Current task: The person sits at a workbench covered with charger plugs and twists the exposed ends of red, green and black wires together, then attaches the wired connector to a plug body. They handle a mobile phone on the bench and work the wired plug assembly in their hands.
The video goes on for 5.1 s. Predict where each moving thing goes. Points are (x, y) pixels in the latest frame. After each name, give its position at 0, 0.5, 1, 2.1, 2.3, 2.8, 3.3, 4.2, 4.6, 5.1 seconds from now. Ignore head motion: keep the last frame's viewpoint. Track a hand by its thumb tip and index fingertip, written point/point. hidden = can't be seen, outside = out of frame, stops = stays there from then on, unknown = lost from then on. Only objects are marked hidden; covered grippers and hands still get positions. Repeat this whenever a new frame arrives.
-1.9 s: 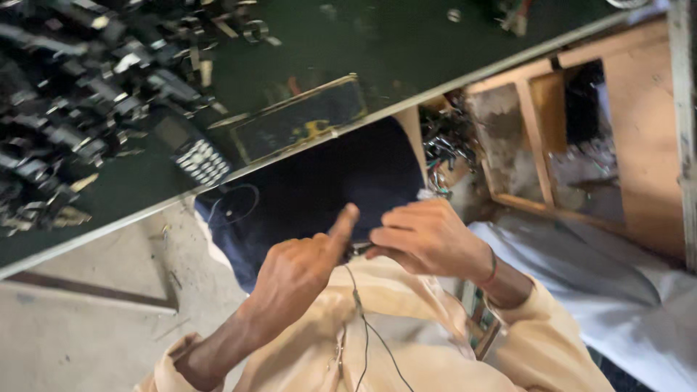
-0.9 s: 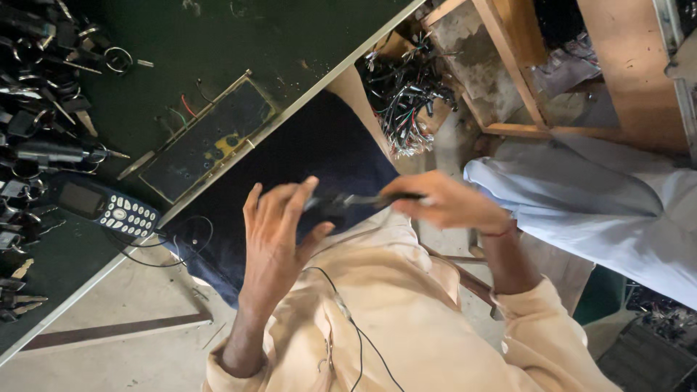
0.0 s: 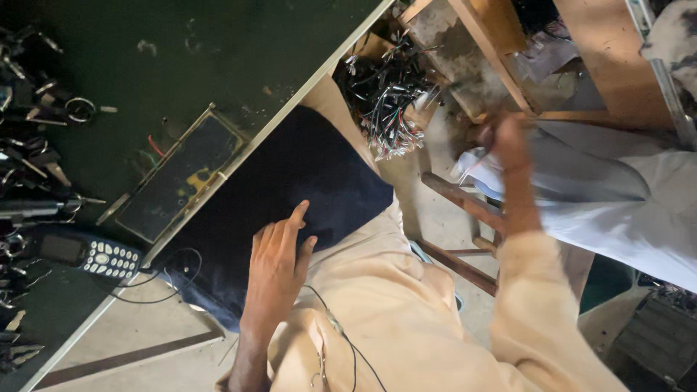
black ignition switch with wires: hidden hidden hidden outside (231, 46) (226, 208) (229, 220) (222, 242) (236, 246) (250, 251)
left hand: (314, 240)/(304, 201) (314, 243)/(301, 205) (219, 254)/(208, 243) (291, 246)/(286, 227) (271, 245)/(258, 216) (216, 200)/(238, 178) (198, 229)/(242, 220) (226, 227)/(237, 220) (250, 236)/(240, 229) (258, 240)/(253, 232)
right hand: (492, 95)/(484, 97) (395, 152)/(388, 145) (407, 118)/(401, 113) outside (271, 108)/(263, 103) (284, 173)/(270, 174) (263, 205)/(252, 206) (240, 196)/(230, 194) (252, 214)/(247, 211) (260, 229)/(263, 227)

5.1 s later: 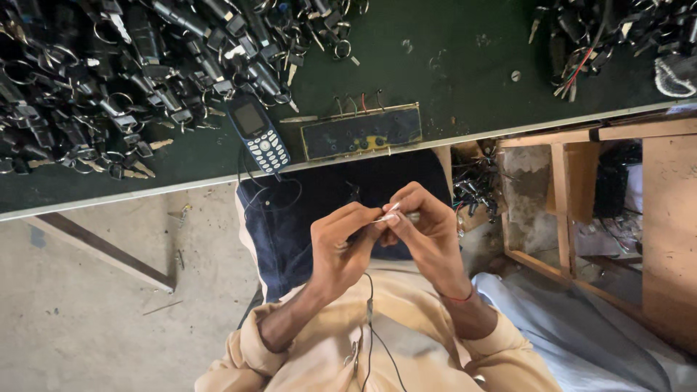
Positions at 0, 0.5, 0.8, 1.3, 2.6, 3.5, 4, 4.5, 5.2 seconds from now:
black ignition switch with wires: (370, 225) (369, 226) (369, 226) (367, 231) (352, 220) (381, 216) (383, 223) (379, 221) (374, 201)
left hand: (381, 222)/(386, 214) (380, 218)/(386, 212) (383, 220)/(388, 214) (377, 220)/(384, 215) (335, 209)/(343, 211) (378, 198)/(381, 198) (385, 206)/(387, 219) (389, 218)/(392, 213) (373, 175)/(379, 174)
right hand: (390, 215)/(392, 215) (395, 206)/(393, 205) (402, 211)/(399, 211) (387, 217)/(387, 212) (358, 217)/(353, 209) (421, 193)/(411, 183) (397, 200)/(385, 186) (400, 193)/(394, 195) (413, 172)/(401, 174)

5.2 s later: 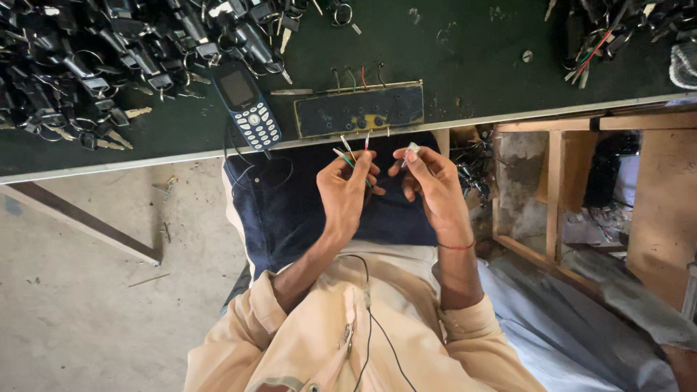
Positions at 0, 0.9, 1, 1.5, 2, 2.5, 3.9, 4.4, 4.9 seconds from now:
left hand: (368, 156)/(375, 155) (367, 146)/(371, 147) (367, 146)/(371, 147) (369, 146)/(372, 146) (369, 146)/(373, 147) (368, 146)/(372, 147) (371, 144)/(375, 147) (355, 141)/(358, 144) (357, 153)/(356, 155)
right hand: (410, 155)/(397, 156) (383, 140)/(379, 156) (385, 146)/(383, 164) (385, 144)/(383, 162) (384, 141)/(381, 159) (384, 141)/(382, 159) (387, 135)/(381, 155) (374, 142)/(370, 150) (375, 139)/(370, 148)

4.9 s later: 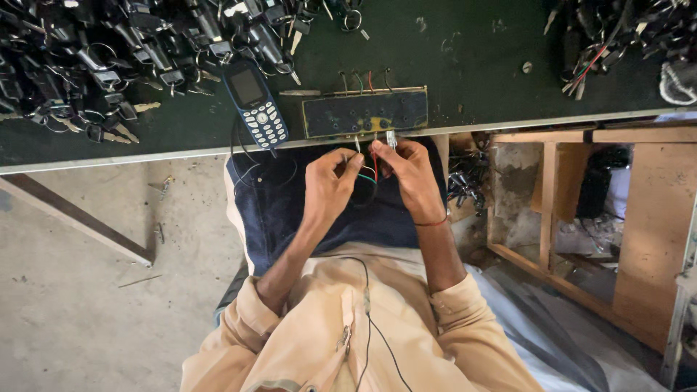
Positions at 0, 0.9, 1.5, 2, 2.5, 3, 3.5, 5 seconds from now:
black ignition switch with wires: (372, 191) (372, 194) (363, 191) (357, 188) (355, 196) (353, 188) (367, 194) (357, 183)
left hand: (361, 157)/(359, 159) (359, 152)/(357, 177) (359, 143)/(353, 169) (356, 136)/(354, 164) (407, 230)/(416, 202) (410, 216)/(408, 199) (445, 225)/(443, 203) (423, 196)/(429, 173)
right hand: (378, 144)/(372, 153) (377, 145)/(374, 152) (378, 148)/(372, 156) (347, 176)/(339, 160) (421, 213)/(417, 204) (427, 208)/(429, 220) (480, 211)/(478, 201) (451, 167)/(442, 161)

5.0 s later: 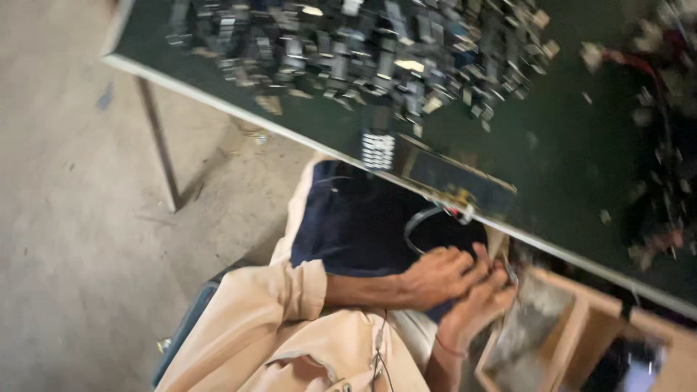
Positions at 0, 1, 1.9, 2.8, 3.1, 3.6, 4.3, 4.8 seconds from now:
black ignition switch with wires: outside outside (445, 264) (416, 211) (409, 222) (427, 244) (426, 269) (424, 276)
left hand: (463, 283)/(480, 266) (456, 16)/outside (427, 251)/(464, 245) (437, 190)/(452, 195) (438, 187)/(456, 193) (444, 233)/(447, 244) (439, 261)/(439, 271) (439, 287)/(440, 274)
right hand: (504, 270)/(496, 262) (568, 300)/(564, 289) (460, 325)/(464, 298) (406, 293)/(399, 292) (398, 293)/(397, 288) (443, 279)/(448, 254) (485, 262)/(455, 247) (474, 256)/(455, 254)

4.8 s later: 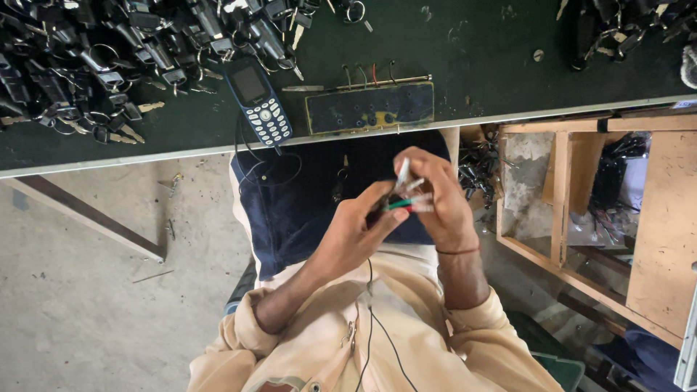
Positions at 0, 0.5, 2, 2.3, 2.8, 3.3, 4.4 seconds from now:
black ignition switch with wires: (381, 209) (374, 199) (376, 201) (378, 207) (367, 195) (377, 195) (375, 166)
left hand: (399, 211)/(397, 198) (373, 188)/(378, 182) (394, 198)/(388, 183) (398, 210)/(396, 191) (375, 187)/(372, 179) (385, 194)/(383, 187) (382, 147)/(372, 158)
right hand: (419, 163)/(402, 170) (425, 160)/(406, 162) (407, 175)/(399, 180) (410, 174)/(401, 185) (401, 181)/(385, 173) (403, 176)/(399, 183) (419, 145)/(406, 146)

